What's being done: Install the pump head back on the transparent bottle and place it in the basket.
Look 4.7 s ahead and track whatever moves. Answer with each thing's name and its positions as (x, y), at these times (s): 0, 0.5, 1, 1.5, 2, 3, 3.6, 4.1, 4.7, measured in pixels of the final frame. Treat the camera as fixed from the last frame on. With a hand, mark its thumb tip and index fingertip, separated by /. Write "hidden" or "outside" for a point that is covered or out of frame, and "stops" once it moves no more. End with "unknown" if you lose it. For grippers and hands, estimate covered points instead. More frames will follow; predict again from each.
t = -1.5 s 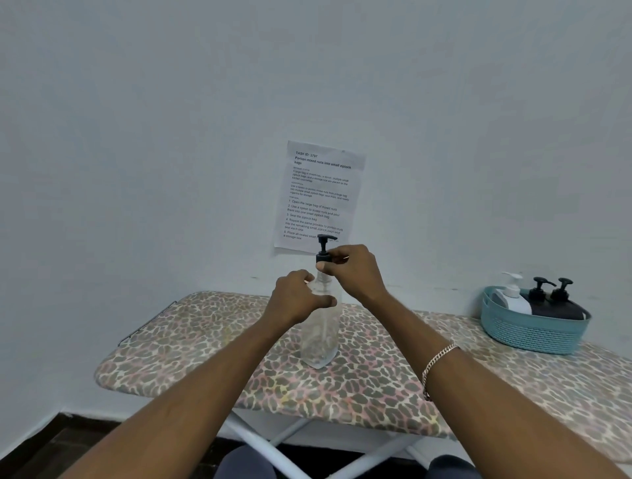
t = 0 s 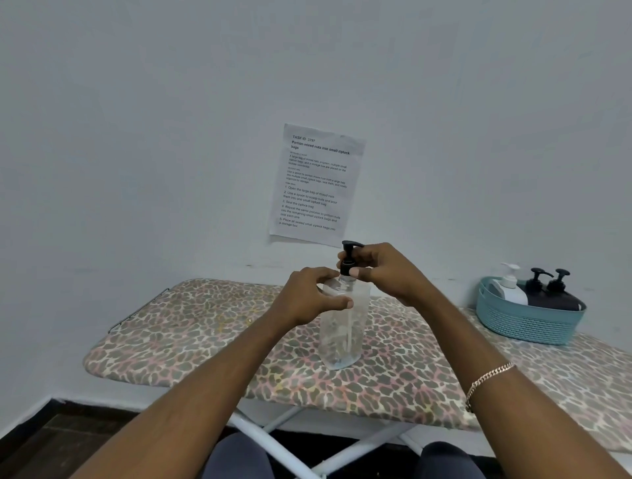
black pump head: (350, 257) (349, 257) (350, 257) (349, 256) (350, 259) (348, 260) (351, 260) (364, 254) (431, 230)
transparent plastic bottle: (345, 323) (343, 325) (343, 324) (343, 324) (344, 323) (343, 323) (343, 324) (350, 319) (429, 283)
left hand: (353, 301)/(338, 271) (354, 302)/(343, 279) (351, 301)/(344, 283) (353, 300)/(338, 273) (355, 301)/(339, 271) (354, 300)/(335, 272) (348, 299)/(341, 281) (358, 313)/(347, 278) (437, 286)/(415, 248)
right hand: (353, 273)/(343, 262) (336, 275)/(348, 257) (330, 271)/(352, 265) (342, 276)/(346, 259) (351, 273)/(343, 264) (349, 274)/(342, 259) (342, 276)/(348, 257) (360, 271)/(360, 256) (431, 244)/(430, 227)

